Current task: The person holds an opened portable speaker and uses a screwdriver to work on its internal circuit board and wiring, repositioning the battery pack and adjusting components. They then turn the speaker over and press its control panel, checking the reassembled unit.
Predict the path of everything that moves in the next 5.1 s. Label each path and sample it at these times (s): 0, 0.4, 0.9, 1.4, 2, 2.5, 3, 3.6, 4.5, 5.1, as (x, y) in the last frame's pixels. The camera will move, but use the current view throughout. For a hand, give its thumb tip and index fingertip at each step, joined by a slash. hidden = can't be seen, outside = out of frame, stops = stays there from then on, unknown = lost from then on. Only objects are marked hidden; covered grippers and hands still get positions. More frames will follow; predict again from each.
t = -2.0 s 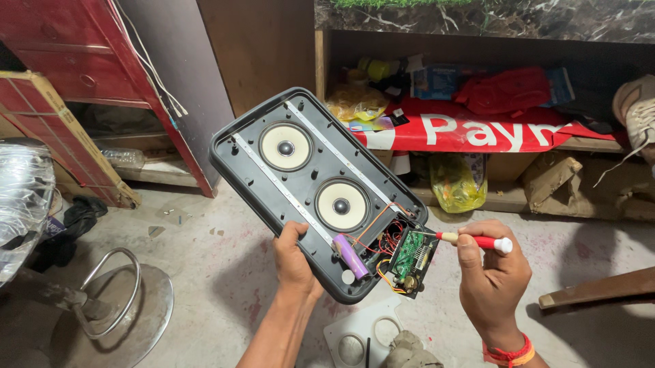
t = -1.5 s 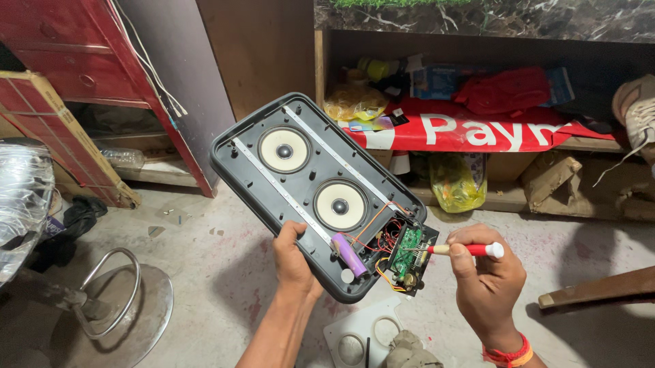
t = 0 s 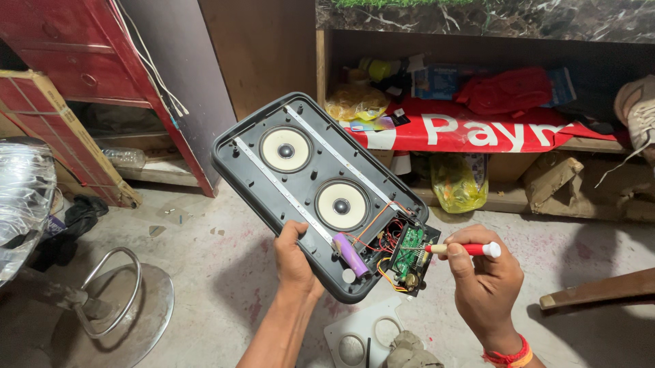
red and white screwdriver: (455, 249) (466, 245) (463, 243) (464, 238) (469, 222) (481, 209) (475, 206) (478, 211) (496, 236) (491, 240)
left hand: (304, 223)/(319, 216) (303, 222)/(319, 215) (302, 222)/(318, 215) (301, 221)/(315, 213) (298, 219)/(314, 210) (295, 217)/(310, 201) (295, 218)/(309, 202) (298, 221)/(313, 209) (296, 226)/(312, 219) (302, 226)/(319, 218)
right hand: (453, 245)/(452, 243) (464, 242)/(462, 238) (459, 239)/(460, 238) (462, 234)/(464, 231) (474, 218)/(470, 219) (499, 203)/(488, 204) (496, 200)/(485, 202) (498, 203)/(485, 206) (526, 225)/(495, 228) (512, 230)/(486, 228)

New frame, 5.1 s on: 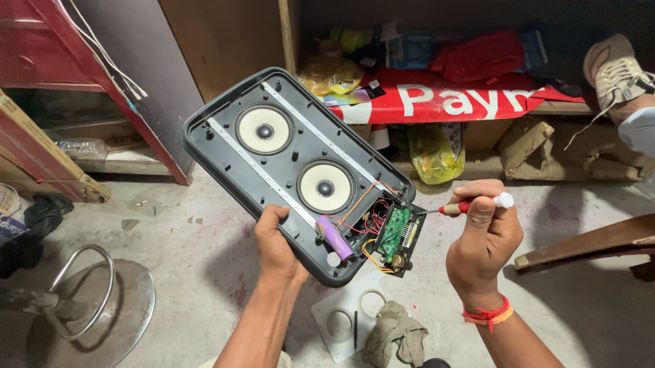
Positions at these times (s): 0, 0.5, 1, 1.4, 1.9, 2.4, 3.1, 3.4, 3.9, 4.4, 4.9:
opened black portable speaker: (299, 175) (301, 175) (299, 173) (298, 170) (299, 171) (298, 170) (287, 170) (277, 169) stops
red and white screwdriver: (466, 206) (462, 207) (477, 210) (471, 208) (471, 209) (470, 206) (454, 215) (437, 219) (438, 223) (435, 226) (433, 226)
left hand: (284, 206)/(300, 197) (287, 207)/(304, 196) (288, 205)/(304, 198) (290, 208)/(299, 205) (291, 207)/(300, 200) (290, 205)/(303, 200) (285, 208)/(293, 198) (275, 207)/(282, 197) stops
right hand: (484, 196)/(461, 196) (478, 197)/(457, 197) (500, 201)/(472, 199) (490, 194)/(469, 194) (487, 197)/(466, 196) (489, 194)/(466, 193) (462, 186)/(447, 198) (414, 215)/(418, 221) (408, 232)/(412, 221) (405, 239)/(413, 228) (404, 239)/(412, 228)

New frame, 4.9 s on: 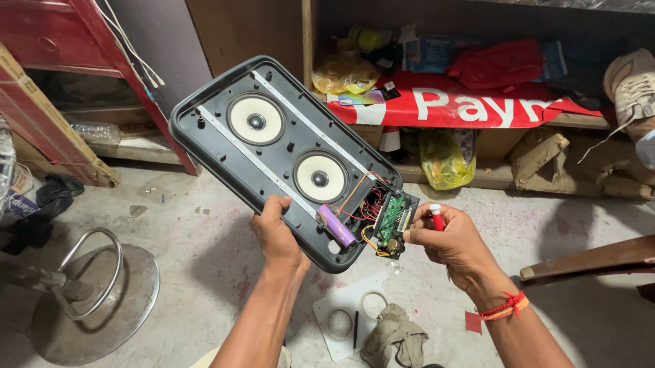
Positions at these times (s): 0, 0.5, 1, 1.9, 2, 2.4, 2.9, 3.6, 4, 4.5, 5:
red and white screwdriver: (439, 226) (437, 225) (436, 225) (452, 215) (461, 216) (411, 253) (391, 253) (423, 261) (385, 270) (386, 249) (399, 249)
purple cylindrical battery: (336, 226) (335, 225) (335, 226) (335, 225) (337, 227) (338, 232) (338, 230) (339, 213) (342, 212) (347, 206) (358, 213)
left hand: (284, 199)/(292, 189) (283, 199)/(289, 192) (283, 199)/(290, 189) (284, 198)/(291, 188) (286, 198)/(293, 189) (290, 197)/(299, 190) (289, 199)/(299, 196) (287, 196)/(296, 181) (291, 201)/(295, 186) (307, 206)/(301, 186) (312, 215)/(322, 202)
right hand: (409, 237)/(418, 227) (407, 237)/(418, 227) (407, 237)/(421, 228) (423, 204)/(428, 215) (427, 204)/(431, 211) (374, 252)/(384, 240) (359, 252)/(363, 232) (424, 222)/(402, 229) (378, 226)/(369, 244) (376, 219)/(387, 225) (389, 226)/(395, 228)

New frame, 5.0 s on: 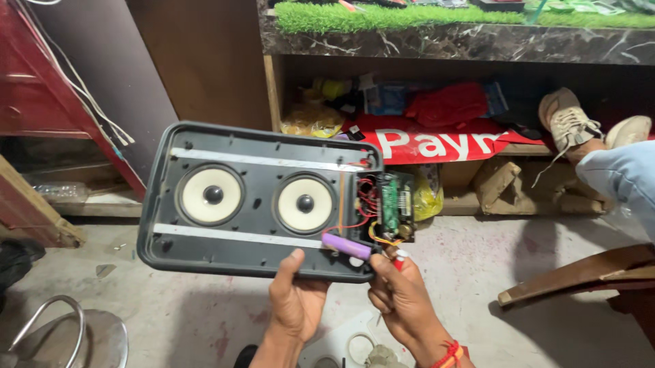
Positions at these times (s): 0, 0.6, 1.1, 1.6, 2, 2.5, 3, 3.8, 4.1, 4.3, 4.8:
opened black portable speaker: (262, 201) (255, 208) (256, 205) (236, 220) (229, 230) (208, 230) (195, 231) (186, 232) (176, 232) (174, 228) (161, 228)
red and white screwdriver: (392, 281) (385, 290) (378, 301) (358, 312) (353, 320) (318, 317) (307, 317) (303, 321) (297, 325) (292, 326) (280, 326)
purple cylindrical battery: (346, 246) (345, 253) (346, 260) (324, 273) (317, 281) (289, 280) (277, 277) (274, 280) (266, 282) (260, 281) (248, 283)
left hand: (298, 252)/(308, 237) (316, 267)/(316, 253) (317, 273)/(323, 264) (293, 289)/(297, 269) (285, 299)/(292, 279) (260, 293)/(268, 276) (246, 293)/(256, 277) (238, 298)/(247, 275) (233, 301)/(244, 285) (229, 306)/(241, 289) (220, 304)/(234, 286)
right hand: (379, 257)/(385, 259) (376, 265)/(382, 261) (374, 265)/(374, 274) (351, 285)/(355, 290) (344, 298)/(351, 296) (315, 285)/(323, 301) (297, 293)/(309, 289) (298, 290)/(307, 293) (289, 296)/(302, 300) (279, 298)/(278, 299) (269, 300)/(280, 305)

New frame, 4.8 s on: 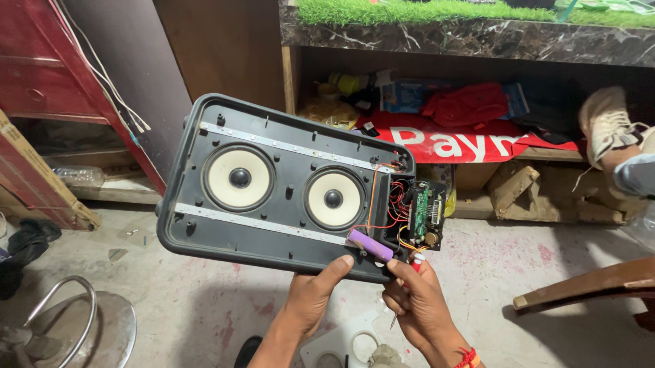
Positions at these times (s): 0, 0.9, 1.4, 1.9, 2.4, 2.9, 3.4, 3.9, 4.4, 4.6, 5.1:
opened black portable speaker: (289, 188) (268, 187) (257, 187) (249, 185) (236, 183) (221, 179) (218, 179) (226, 180) (232, 181) (230, 180) (224, 180)
red and white screwdriver: (407, 286) (389, 289) (379, 289) (370, 290) (358, 289) (342, 286) (338, 285) (342, 285) (345, 284) (343, 284) (337, 286)
purple cylindrical battery: (370, 245) (355, 246) (342, 244) (334, 243) (321, 238) (309, 242) (306, 241) (309, 235) (315, 242) (312, 241) (306, 238)
left hand: (351, 262)/(353, 248) (326, 262)/(331, 244) (315, 261)/(321, 241) (307, 261)/(314, 242) (292, 259)/(300, 242) (277, 259)/(286, 239) (272, 258)/(283, 240) (279, 258)/(289, 239) (282, 258)/(291, 239) (281, 258)/(289, 239) (275, 258)/(286, 238)
right hand: (395, 261)/(402, 268) (384, 254)/(382, 261) (368, 263)/(371, 264) (363, 259)/(368, 270) (343, 257)/(343, 261) (341, 245)/(337, 259) (324, 262)/(333, 259) (331, 253)/(332, 260) (339, 254)/(341, 258) (335, 253)/(337, 258) (333, 248)/(329, 258)

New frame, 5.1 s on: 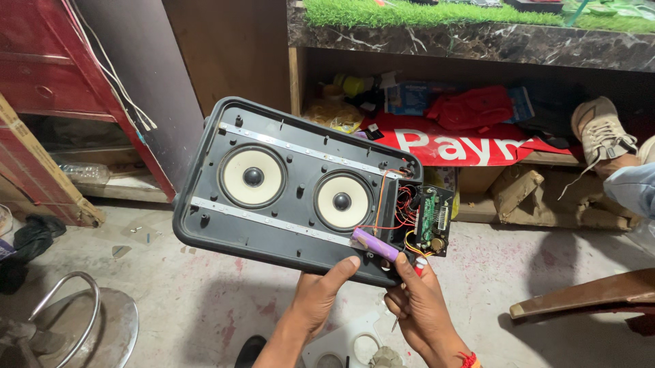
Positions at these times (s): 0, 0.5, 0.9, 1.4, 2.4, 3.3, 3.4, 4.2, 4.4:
opened black portable speaker: (299, 190) (297, 191) (294, 190) (290, 191) (283, 196) (282, 195) (282, 195) (253, 185) (251, 201)
red and white screwdriver: (409, 289) (407, 290) (404, 290) (402, 290) (394, 293) (392, 293) (392, 293) (362, 280) (339, 281)
purple cylindrical battery: (376, 244) (373, 245) (369, 245) (366, 246) (359, 246) (359, 251) (359, 251) (331, 239) (318, 245)
left hand: (353, 264)/(355, 245) (351, 264)/(352, 244) (348, 263)/(349, 245) (344, 263)/(345, 244) (336, 268)/(340, 247) (335, 268)/(338, 251) (335, 267)/(337, 248) (294, 253)/(299, 234) (274, 263)/(284, 241)
right hand: (404, 254)/(397, 263) (404, 254)/(397, 265) (399, 256)/(395, 265) (395, 265)/(394, 264) (383, 264)/(381, 268) (382, 266)/(382, 265) (379, 266)/(382, 267) (348, 255)/(353, 256) (338, 261)/(340, 262)

